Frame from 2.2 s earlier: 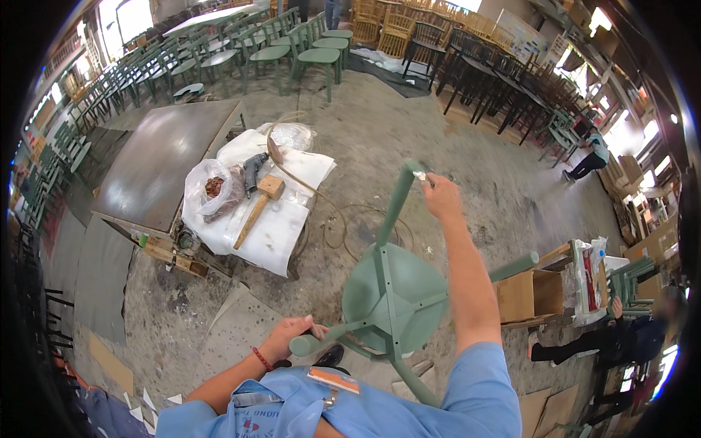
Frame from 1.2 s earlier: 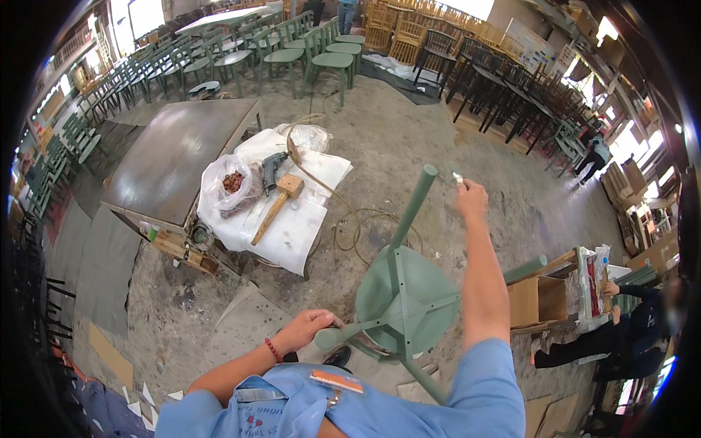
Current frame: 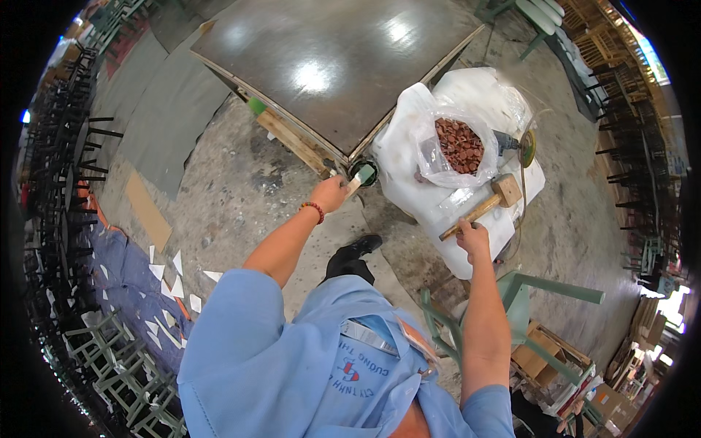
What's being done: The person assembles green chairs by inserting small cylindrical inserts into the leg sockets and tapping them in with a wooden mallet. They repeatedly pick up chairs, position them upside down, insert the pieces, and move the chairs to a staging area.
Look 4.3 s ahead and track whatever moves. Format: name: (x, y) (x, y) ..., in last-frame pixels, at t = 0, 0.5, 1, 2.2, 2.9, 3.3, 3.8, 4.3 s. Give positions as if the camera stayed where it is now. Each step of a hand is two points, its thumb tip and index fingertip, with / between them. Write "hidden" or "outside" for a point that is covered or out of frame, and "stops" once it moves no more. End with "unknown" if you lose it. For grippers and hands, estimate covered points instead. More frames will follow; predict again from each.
wooden mallet: (486, 205) (498, 208) (604, 255) outside (461, 433) outside outside outside
left hand: (349, 188)/(343, 186) (357, 184)/(350, 182) (460, 150)/(463, 141) (470, 144)/(461, 136) (423, 357)/(416, 357) (440, 435)/outside outside outside
right hand: (461, 218)/(463, 226) (479, 215)/(479, 221) (573, 285)/(575, 282) outside (426, 437)/(434, 432) outside outside outside

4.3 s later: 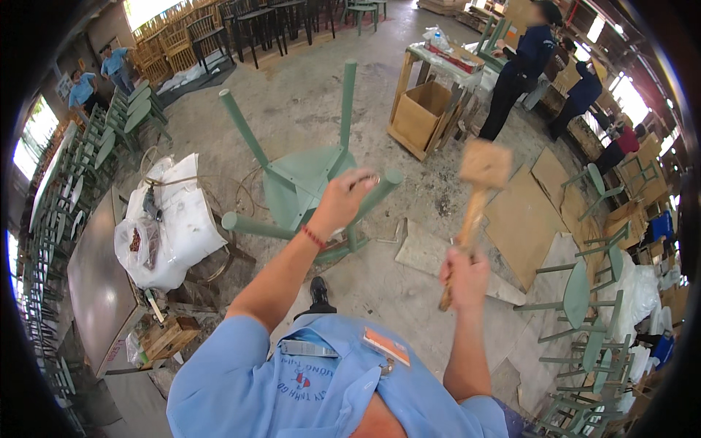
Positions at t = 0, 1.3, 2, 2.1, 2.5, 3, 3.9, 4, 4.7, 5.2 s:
wooden mallet: (473, 210) (440, 185) (473, 211) (484, 206) (432, 154) (424, 64) (383, 65) (383, 66) outside (437, 59)
small brown leg insert: (373, 178) (395, 171) (394, 177) stops
small brown leg insert: hidden hidden hidden hidden hidden (407, 79) (349, 55) (350, 55) (346, 57) (346, 60)
left hand: (372, 184)/(373, 179) (394, 174)/(400, 171) (395, 195)/(382, 184) (389, 194)/(378, 183) (437, 184)/(443, 180) (406, 103)/(410, 103) (352, 61)/(357, 63) (352, 62)/(358, 64) (354, 70)/(354, 70) (334, 82)/(335, 87)
right hand: (452, 249)/(451, 241) (460, 229)/(465, 203) (486, 245)/(488, 237) (489, 253)/(494, 245) (439, 209)/(446, 193) (413, 98)/(419, 98) (390, 83)/(393, 90) (391, 83)/(393, 89) (388, 18)/(393, 11) (443, 84)/(446, 84)

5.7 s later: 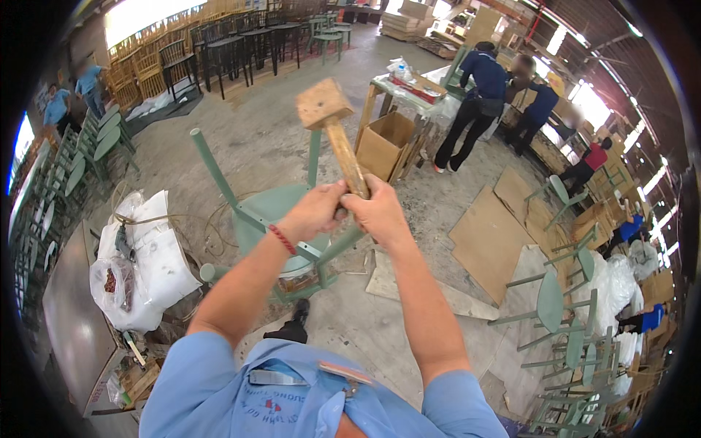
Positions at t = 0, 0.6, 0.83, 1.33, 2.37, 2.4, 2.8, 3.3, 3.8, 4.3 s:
wooden mallet: (341, 145) (182, 127) (176, 133) (206, 124) (189, 122) (188, 122) (187, 27) (245, 150) (179, 232) (189, 309)
small brown leg insert: hidden (218, 174) (208, 152) (197, 125) (206, 132) stops
small brown leg insert: hidden hidden hidden hidden hidden hidden hidden hidden (190, 280) (196, 342)
left hand: (344, 179)/(353, 200) (224, 160)/(231, 172) (211, 169)/(214, 177) (200, 125)/(208, 125) (208, 133)/(217, 130) (208, 134)/(216, 131) (213, 145)/(215, 138) (203, 176)/(204, 180) (208, 271)/(225, 273) (220, 344)/(230, 331)
right hand: (348, 198)/(350, 189) (230, 170)/(235, 150) (214, 171)/(219, 156) (227, 163)/(236, 162) (215, 142)/(227, 129) (216, 143)/(227, 130) (183, 84)/(205, 64) (270, 193)/(275, 200) (220, 291)/(230, 281) (226, 341)/(240, 339)

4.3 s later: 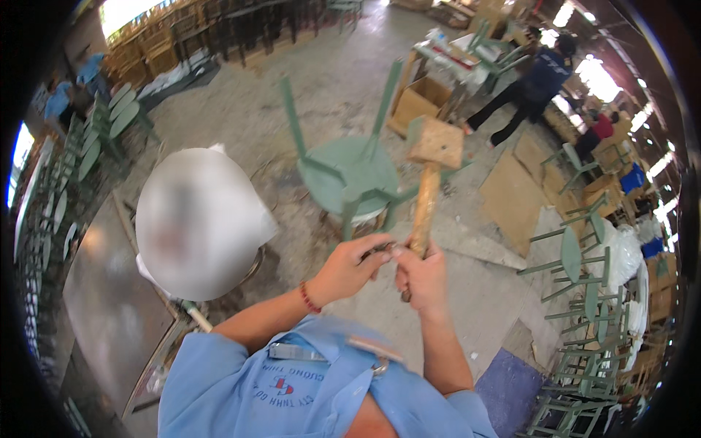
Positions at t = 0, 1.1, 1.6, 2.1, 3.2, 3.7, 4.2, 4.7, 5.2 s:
green wooden chair: (350, 175) (350, 175) (350, 175) (350, 175) (350, 175) (350, 175) (350, 175) (371, 177) (500, 147)
wooden mallet: (427, 192) (400, 215) (381, 208) (579, 196) (211, 209) (216, 213) stops
small brown leg insert: (386, 247) (354, 188) (349, 187) (350, 192) (350, 192) (350, 192) (350, 192) hidden hidden
left hand: (385, 257)/(392, 242) (354, 191)/(362, 189) (354, 192)/(362, 189) (365, 210)/(361, 191) (234, 227)/(226, 227) (317, 295)/(313, 292) (433, 197)/(418, 175) (425, 162)/(420, 156) (519, 72)/(516, 70)
right hand: (397, 249)/(406, 246) (414, 267)/(416, 255) (416, 260)/(424, 231) (466, 234)/(468, 201) (359, 297)/(363, 292) (419, 375)/(418, 376) (457, 322)/(454, 322) (471, 319)/(469, 322) (534, 222)/(522, 219)

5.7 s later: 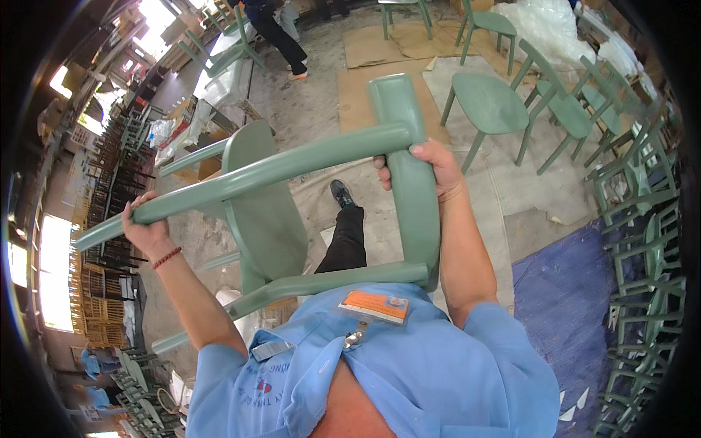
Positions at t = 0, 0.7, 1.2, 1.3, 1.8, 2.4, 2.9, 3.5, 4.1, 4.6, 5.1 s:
green wooden chair: (263, 208) (357, 162) (405, 156) (394, 166) stops
left hand: (125, 205)/(130, 206) (254, 330)/(253, 327) (373, 434)/(372, 432) (366, 435)/(368, 431) outside outside outside outside unknown
right hand: (415, 149)/(383, 139) (330, 188)/(319, 171) (341, 214)/(331, 195) (316, 269)/(306, 256) (319, 415)/(320, 411) outside outside unknown

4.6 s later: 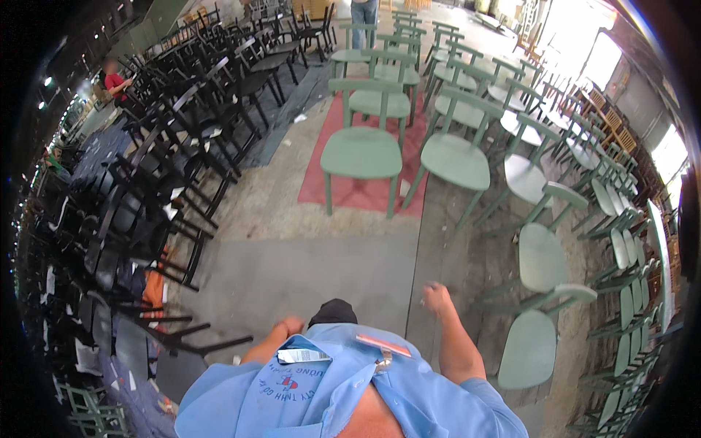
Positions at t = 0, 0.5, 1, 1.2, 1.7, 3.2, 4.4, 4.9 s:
green wooden chair: (455, 160) (455, 160) (455, 160) (438, 160) (436, 163) outside hidden hidden
green wooden chair: (361, 152) (361, 152) (361, 152) (361, 152) (355, 157) (395, 294) outside outside
left hand: (307, 335)/(304, 331) (329, 167)/(328, 171) (342, 199)/(335, 206) (356, 203)/(352, 211) (352, 89)/(352, 104) (471, 268)/(460, 277) unknown
right hand: (426, 288)/(426, 283) (438, 189)/(440, 203) (465, 100)/(460, 116) (460, 98)/(460, 111) (472, 109)/(466, 115) unknown

